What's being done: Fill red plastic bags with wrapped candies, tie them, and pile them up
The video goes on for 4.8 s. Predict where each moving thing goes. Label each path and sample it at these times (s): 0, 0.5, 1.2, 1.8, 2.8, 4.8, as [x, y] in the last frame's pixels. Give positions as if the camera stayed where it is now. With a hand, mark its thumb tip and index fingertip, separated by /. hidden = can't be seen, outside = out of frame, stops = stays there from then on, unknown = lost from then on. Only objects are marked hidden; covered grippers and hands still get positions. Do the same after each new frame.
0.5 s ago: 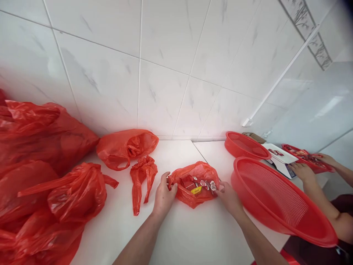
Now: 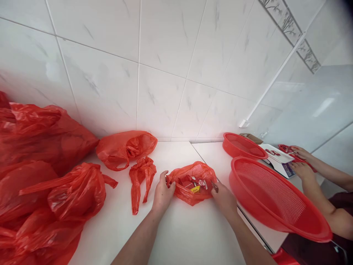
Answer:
red plastic bag: [192, 183] [192, 181] [199, 184] [211, 160] [201, 170] [206, 184]
left hand: [174, 181]/[169, 172] [175, 180]/[168, 172] [177, 188]/[165, 179] [190, 137]/[175, 118] [179, 148]/[172, 135] [175, 178]/[175, 187]
right hand: [216, 189]/[213, 189] [208, 178]/[211, 169] [215, 180]/[211, 180] [228, 155]/[230, 162] [219, 172]/[210, 170] [230, 175]/[227, 176]

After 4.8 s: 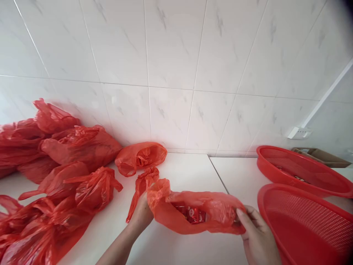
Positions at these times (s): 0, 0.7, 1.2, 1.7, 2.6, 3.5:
red plastic bag: [194, 211] [197, 215] [191, 218] [181, 203] [183, 206] [185, 211]
left hand: [163, 195]/[160, 205] [162, 198]/[157, 173] [183, 214]/[181, 184] [164, 176]/[169, 179] [183, 187]/[183, 191] [178, 195]/[181, 197]
right hand: [237, 209]/[236, 209] [244, 184]/[248, 173] [205, 207]/[204, 201] [211, 171]/[209, 175] [192, 172]/[185, 181] [189, 187]/[181, 181]

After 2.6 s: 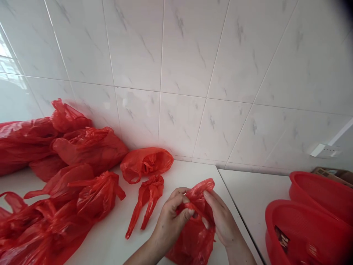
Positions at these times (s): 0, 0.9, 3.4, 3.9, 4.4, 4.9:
red plastic bag: [193, 234] [194, 238] [11, 198] stops
red plastic bag: [149, 193] [149, 193] [149, 193] [177, 204] [189, 201] [189, 210]
left hand: [194, 207]/[193, 212] [185, 214]/[189, 217] [59, 204]/[64, 197] [165, 207]/[172, 200] [169, 200]/[168, 204] [155, 190]/[154, 195]
right hand: [204, 190]/[195, 198] [199, 207]/[190, 198] [200, 201]/[200, 201] [176, 211]/[182, 193] [204, 197]/[200, 196] unknown

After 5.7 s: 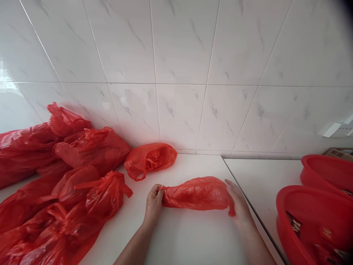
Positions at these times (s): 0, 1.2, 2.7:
red plastic bag: [197, 195] [200, 213] [204, 224]
left hand: [164, 188]/[164, 193] [178, 208]/[190, 199] [169, 230]/[181, 227]
right hand: [227, 185]/[224, 181] [207, 217]/[207, 222] [218, 218]/[216, 209]

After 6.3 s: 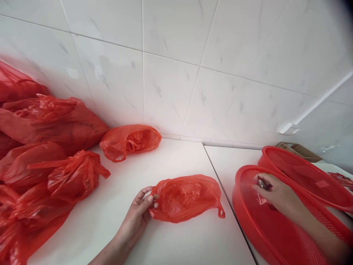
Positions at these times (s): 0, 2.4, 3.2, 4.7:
handful of red and white wrapped candies: [264, 185] [189, 194] [189, 194] hidden
handful of dark red wrapped candies: hidden [264, 189] [182, 187] hidden
left hand: [154, 195]/[153, 189] [157, 197]/[155, 183] [155, 197]/[154, 183] [137, 205]/[137, 178]
right hand: [252, 183]/[254, 182] [256, 188]/[255, 189] [212, 213]/[205, 202] [223, 211]/[234, 188]

